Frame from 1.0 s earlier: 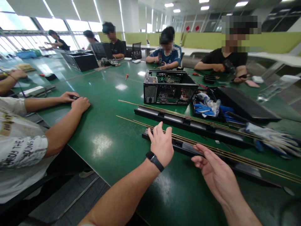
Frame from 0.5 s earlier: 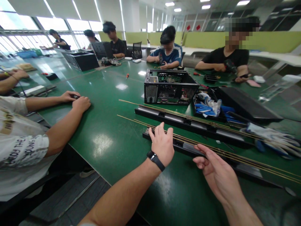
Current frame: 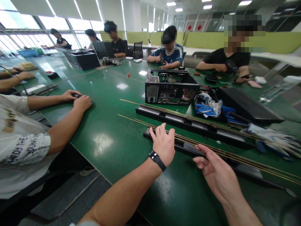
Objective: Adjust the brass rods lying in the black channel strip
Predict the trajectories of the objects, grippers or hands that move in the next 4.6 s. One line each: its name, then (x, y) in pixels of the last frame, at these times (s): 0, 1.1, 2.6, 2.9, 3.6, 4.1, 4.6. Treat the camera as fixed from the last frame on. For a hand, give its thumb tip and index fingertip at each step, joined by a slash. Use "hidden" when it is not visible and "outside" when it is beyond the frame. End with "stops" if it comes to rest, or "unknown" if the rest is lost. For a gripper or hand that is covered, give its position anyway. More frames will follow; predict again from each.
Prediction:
left hand: (168, 139)/(172, 132) (167, 136)/(173, 133) (167, 136)/(172, 133) (167, 136)/(172, 133) (163, 135)/(167, 131) (159, 134)/(157, 129) (155, 133)/(154, 129)

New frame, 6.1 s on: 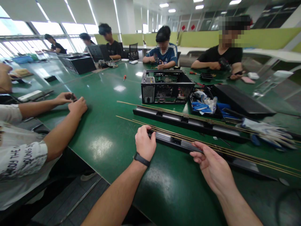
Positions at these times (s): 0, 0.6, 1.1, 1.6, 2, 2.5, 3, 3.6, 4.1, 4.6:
right hand: (203, 146)/(197, 143) (202, 146)/(196, 143) (202, 146)/(197, 143) (203, 145)/(197, 143) (203, 145)/(197, 143) (203, 145)/(197, 143) (193, 142)/(192, 143) stops

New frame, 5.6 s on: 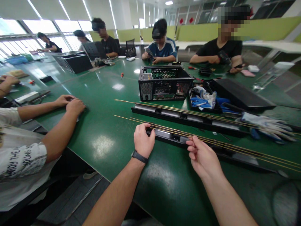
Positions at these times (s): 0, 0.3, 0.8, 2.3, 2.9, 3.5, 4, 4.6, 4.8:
long thin brass rod: (201, 139) (201, 139) (201, 139) (200, 139) (210, 141) (217, 143) (217, 144) (203, 140) (203, 140)
left hand: (151, 130)/(150, 127) (151, 130)/(150, 127) (152, 129)/(150, 127) (153, 129)/(150, 124) (160, 131)/(159, 126) (174, 141)/(174, 130) (177, 144)/(178, 132) stops
right hand: (192, 137)/(191, 138) (192, 136)/(190, 137) (192, 136)/(187, 138) (188, 135)/(183, 137) (270, 146)/(266, 154) (273, 155)/(279, 163) (262, 154)/(268, 159) (246, 153)/(248, 152) (256, 153)/(256, 154)

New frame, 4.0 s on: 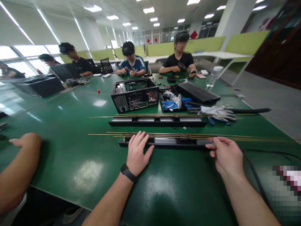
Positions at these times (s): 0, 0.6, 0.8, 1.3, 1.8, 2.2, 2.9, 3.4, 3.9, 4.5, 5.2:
long thin brass rod: (184, 137) (174, 136) (174, 136) (162, 135) (157, 136) (155, 136) (157, 136) (159, 135) (158, 136) (155, 137) (153, 136)
left hand: (151, 146)/(150, 135) (152, 147)/(151, 136) (152, 146)/(151, 136) (152, 147)/(151, 136) (152, 147)/(151, 136) (152, 146)/(151, 136) (154, 143)/(151, 133) (156, 137)/(156, 134) (155, 140)/(152, 131) (155, 144)/(151, 131) (156, 143)/(151, 131)
right hand: (210, 135)/(217, 138) (200, 138)/(204, 137) (207, 136)/(209, 137) (207, 135)/(206, 137) (205, 136)/(202, 137) (203, 137)/(200, 137) (202, 136)/(200, 136) (205, 136)/(201, 136) (206, 136)/(204, 136) (205, 135)/(203, 136) (208, 135)/(206, 135)

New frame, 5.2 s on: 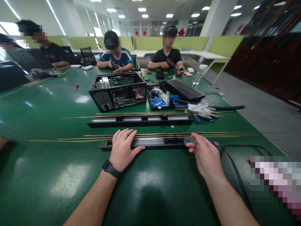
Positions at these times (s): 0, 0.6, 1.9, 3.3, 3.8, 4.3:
long thin brass rod: (140, 137) (135, 137) (122, 139) (112, 139) stops

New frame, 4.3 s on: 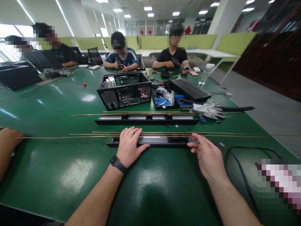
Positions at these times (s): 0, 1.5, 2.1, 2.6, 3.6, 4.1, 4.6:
long thin brass rod: (118, 136) (123, 137) (134, 136) (136, 136) (146, 135) (152, 135) (156, 135)
right hand: (197, 134)/(194, 135) (202, 134)/(200, 134) (205, 133)/(202, 135) (201, 134)/(198, 134) (203, 134)/(201, 135) stops

